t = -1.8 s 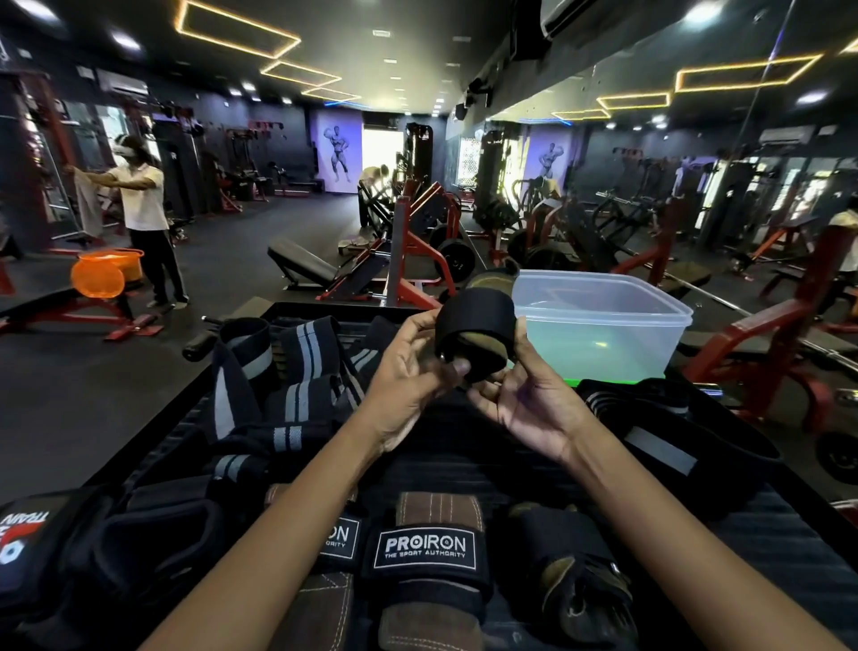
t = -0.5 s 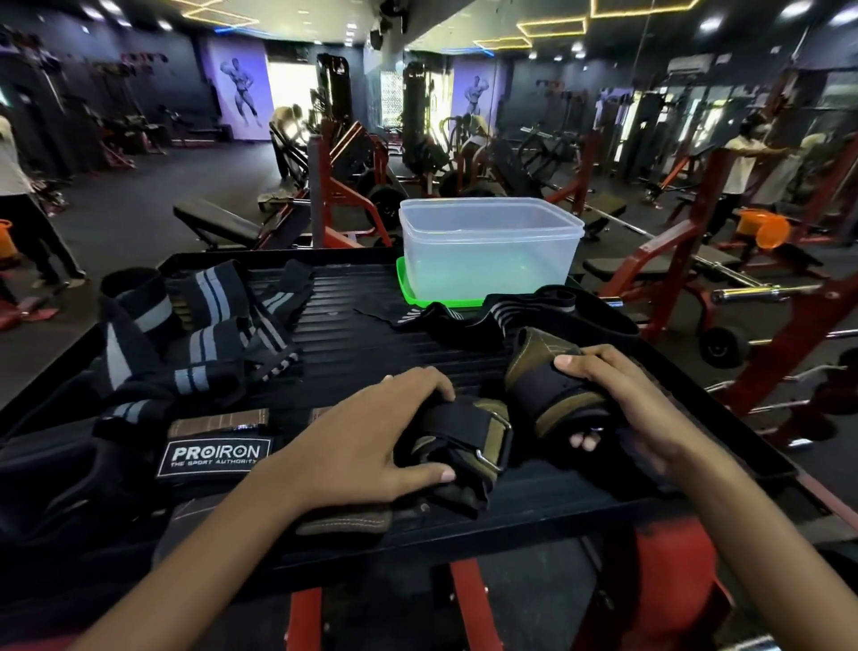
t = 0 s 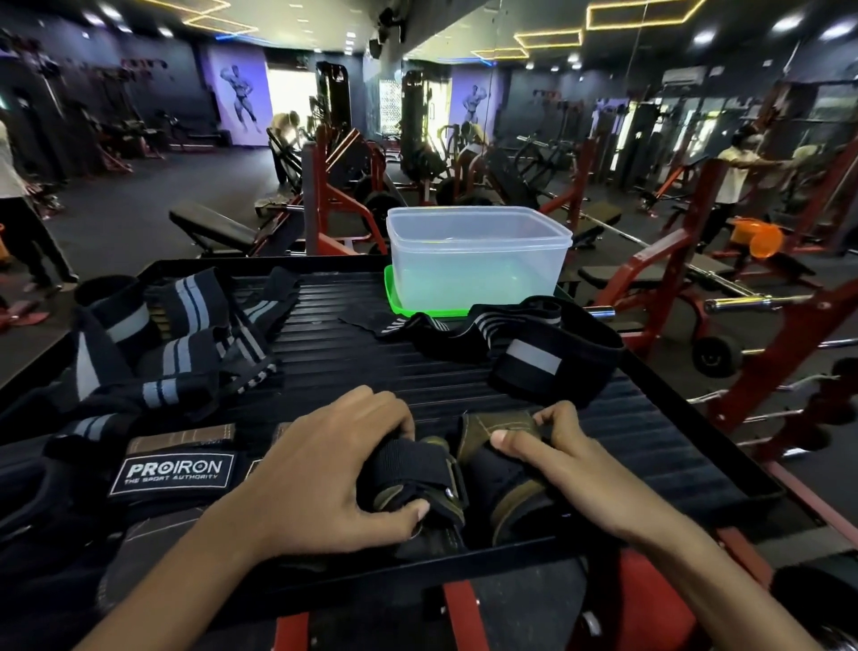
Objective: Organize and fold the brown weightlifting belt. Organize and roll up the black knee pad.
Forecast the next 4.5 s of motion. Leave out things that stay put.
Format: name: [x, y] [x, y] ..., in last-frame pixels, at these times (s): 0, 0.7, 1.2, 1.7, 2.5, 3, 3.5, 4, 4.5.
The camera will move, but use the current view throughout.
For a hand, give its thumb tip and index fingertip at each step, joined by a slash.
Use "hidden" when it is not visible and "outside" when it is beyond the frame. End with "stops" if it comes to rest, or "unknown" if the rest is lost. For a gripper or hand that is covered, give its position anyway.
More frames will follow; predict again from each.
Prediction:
olive and black padded strap: [507, 477] [459, 497] [459, 497] hidden hidden hidden hidden hidden hidden
olive and black strap with metal buckle: [416, 490] [445, 485] stops
black wrap with two grey stripes: [190, 309] [190, 309] [190, 309] [190, 309] [236, 315] [296, 298] [295, 292] [288, 291] [294, 298]
black wrap with two grey stripes: [158, 393] [158, 393] [160, 396] [161, 398] [137, 383] [167, 372] [189, 364] [209, 356] [207, 316]
black wrap with four grey stripes: [251, 352] [251, 352] [251, 352] [251, 352] [226, 337] [206, 325] [202, 314] [169, 327] [133, 295]
left hand: [427, 514]/[409, 455] [440, 514]/[442, 413] [208, 376]/[192, 330] [165, 410]/[162, 386] [159, 405]/[163, 362] [234, 385]/[235, 327] [201, 378]/[271, 356] [160, 295]/[153, 301] [208, 391]/[191, 357]

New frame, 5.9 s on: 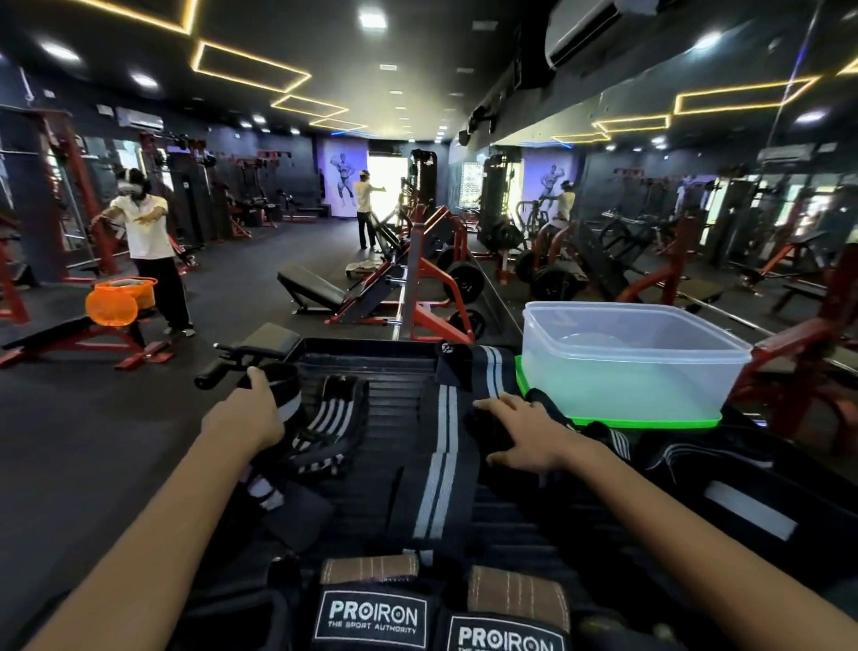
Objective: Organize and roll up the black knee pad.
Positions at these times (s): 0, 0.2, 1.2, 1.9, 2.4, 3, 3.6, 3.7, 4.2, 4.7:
black wrap with one grey stripe: [275, 436] [316, 432] [348, 365] [432, 337] [519, 330] [462, 370] [449, 392] [453, 393] [446, 399] [444, 456]
black wrap with one grey stripe: [748, 503] [748, 503] [748, 503] [748, 503] [748, 503] [748, 503] [748, 503] [748, 503] [748, 503] [780, 520]
black wrap with two grey stripes: [493, 383] [498, 389] [505, 451] stops
black wrap with four grey stripes: [331, 419] [331, 419] [331, 419] [379, 428] [336, 440] [339, 359] [341, 430] [310, 413] stops
left hand: [276, 419]/[247, 368] [291, 407]/[287, 371] [328, 331]/[334, 315] [356, 442]/[366, 419] [304, 440]/[326, 401] [272, 371]/[297, 347] [347, 377]/[351, 386] [389, 353]/[400, 378] [392, 486]/[400, 491] [373, 515]/[382, 511]
right hand: [491, 456]/[480, 411] [489, 454]/[484, 413] [347, 408]/[359, 365] [444, 307]/[445, 290] [537, 283]/[539, 273] [467, 321]/[458, 324] [454, 340]/[445, 334] [454, 341]/[446, 335] [525, 286]/[519, 291] [544, 368]/[544, 361]

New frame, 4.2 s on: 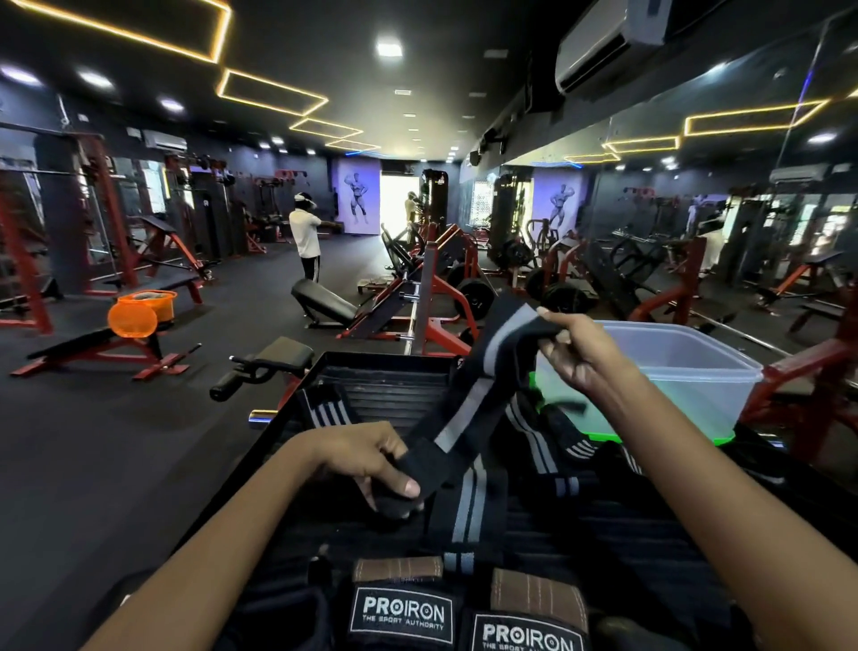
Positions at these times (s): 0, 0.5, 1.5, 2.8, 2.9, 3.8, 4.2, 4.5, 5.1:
black wrap with one grey stripe: [466, 409] [463, 464] [457, 468] stops
black wrap with one grey stripe: [757, 477] [784, 498] [842, 546] outside outside [810, 359] [731, 258] [733, 187] [653, 261]
black wrap with four grey stripes: [603, 454] [603, 454] [603, 454] [682, 456] [677, 445] [686, 477] [614, 463] [629, 445] [695, 467]
left hand: [415, 491]/[422, 496] [397, 519]/[405, 515] [575, 497]/[577, 447] [624, 472]/[633, 462] [619, 473]/[625, 462] [691, 476]/[663, 411] [640, 519]/[665, 479] [645, 513]/[656, 485] [618, 352]/[640, 374]
right hand: [540, 305]/[534, 309] [558, 383]/[558, 376] [664, 473]/[690, 463] outside outside [731, 245]/[733, 215] [784, 124]/[798, 87] [838, 26]/outside [658, 162]/[668, 129]

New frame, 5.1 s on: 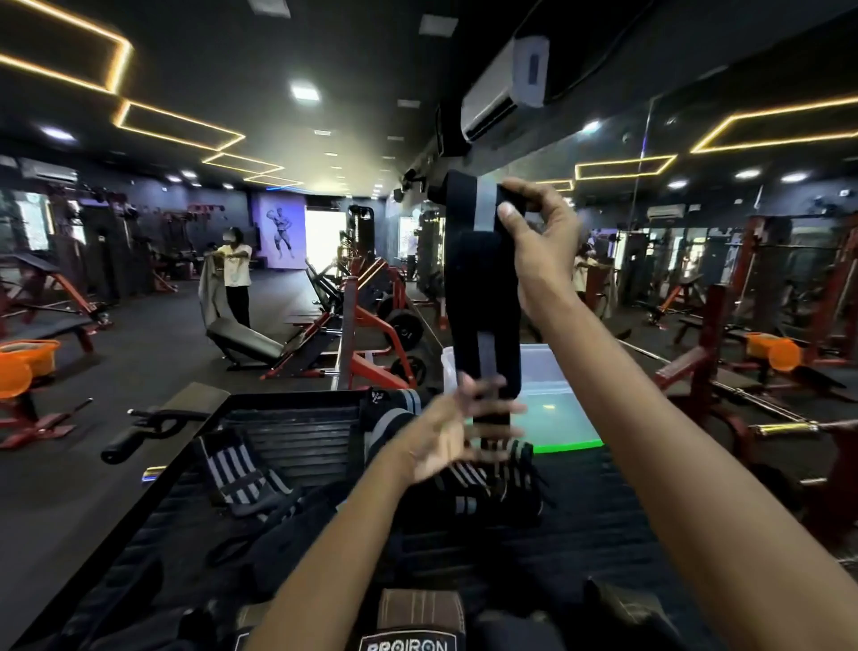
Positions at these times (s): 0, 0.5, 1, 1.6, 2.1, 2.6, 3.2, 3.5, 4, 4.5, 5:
black wrap with one grey stripe: [375, 443] [375, 443] [375, 443] [328, 448] [253, 513] [250, 503] stops
black wrap with one grey stripe: [483, 295] [406, 359] [400, 467] [418, 449] [409, 483] [419, 471] [411, 481] [404, 495] [412, 474] stops
left hand: [482, 372]/[510, 390] [378, 348]/[390, 338] [369, 428]/[375, 416] [336, 434]/[328, 412] [297, 456]/[288, 431] [423, 447]/[426, 437] [441, 509]/[435, 485] [439, 573]/[439, 543] [416, 458]/[417, 452] [409, 453]/[411, 440] [403, 448]/[403, 450]
right hand: [502, 213]/[505, 188] [433, 366]/[440, 318] [436, 551]/[422, 511] [456, 504]/[470, 485] [444, 515]/[454, 486] [439, 441]/[450, 447] [433, 491]/[425, 478] [457, 582]/[437, 570] [435, 464]/[439, 450] [416, 471]/[416, 444] [433, 437]/[415, 424]

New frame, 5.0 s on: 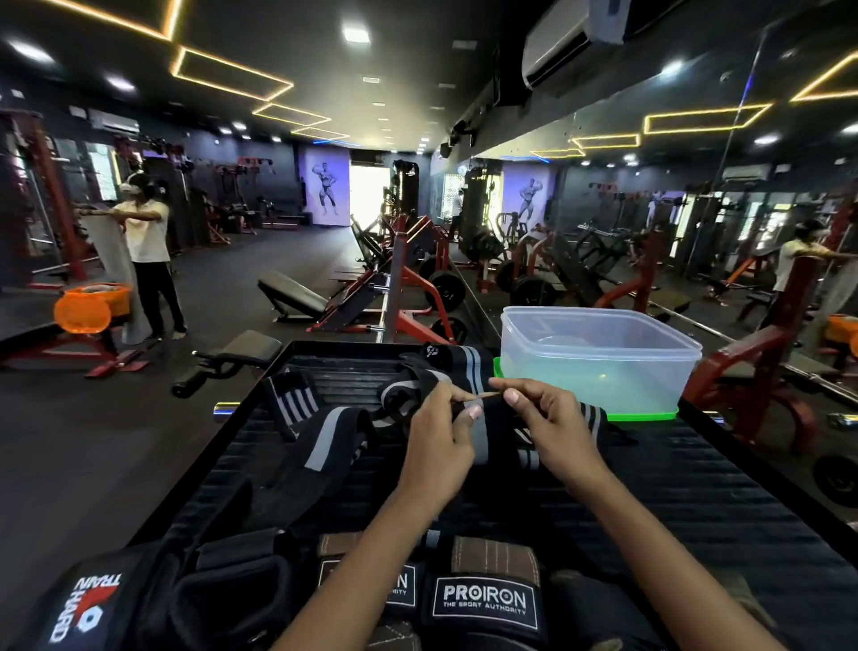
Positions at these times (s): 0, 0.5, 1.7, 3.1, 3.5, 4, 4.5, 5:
black wrap with one grey stripe: [483, 427] [478, 421] [488, 416] [487, 414] [487, 414] [487, 410] stops
left hand: [474, 403]/[475, 405] [477, 400]/[470, 400] [480, 413]/[487, 396] [485, 412]/[487, 394] [484, 405]/[478, 395] [488, 416]/[483, 388] stops
right hand: [504, 395]/[485, 381] [483, 423]/[479, 397] [499, 415]/[497, 391] [500, 422]/[497, 395] [500, 418]/[496, 392] [504, 411]/[501, 383] [502, 413]/[497, 388] [500, 422]/[495, 391]

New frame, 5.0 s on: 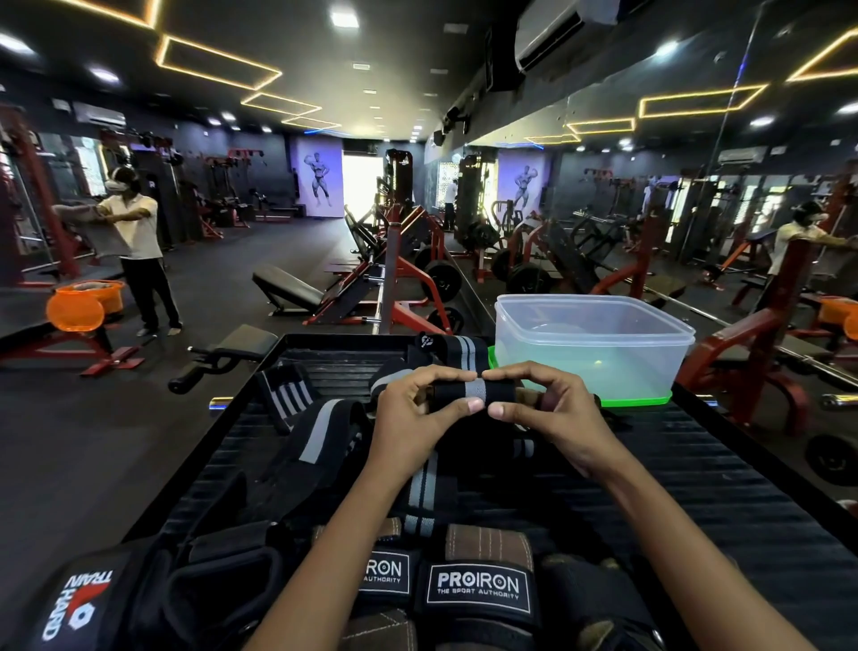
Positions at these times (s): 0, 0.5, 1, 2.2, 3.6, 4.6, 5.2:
right hand: [492, 411]/[487, 380] [493, 408]/[488, 376] [497, 403]/[489, 374] [492, 404]/[486, 367] [495, 412]/[487, 368] [497, 398]/[491, 365] [494, 395]/[491, 363]

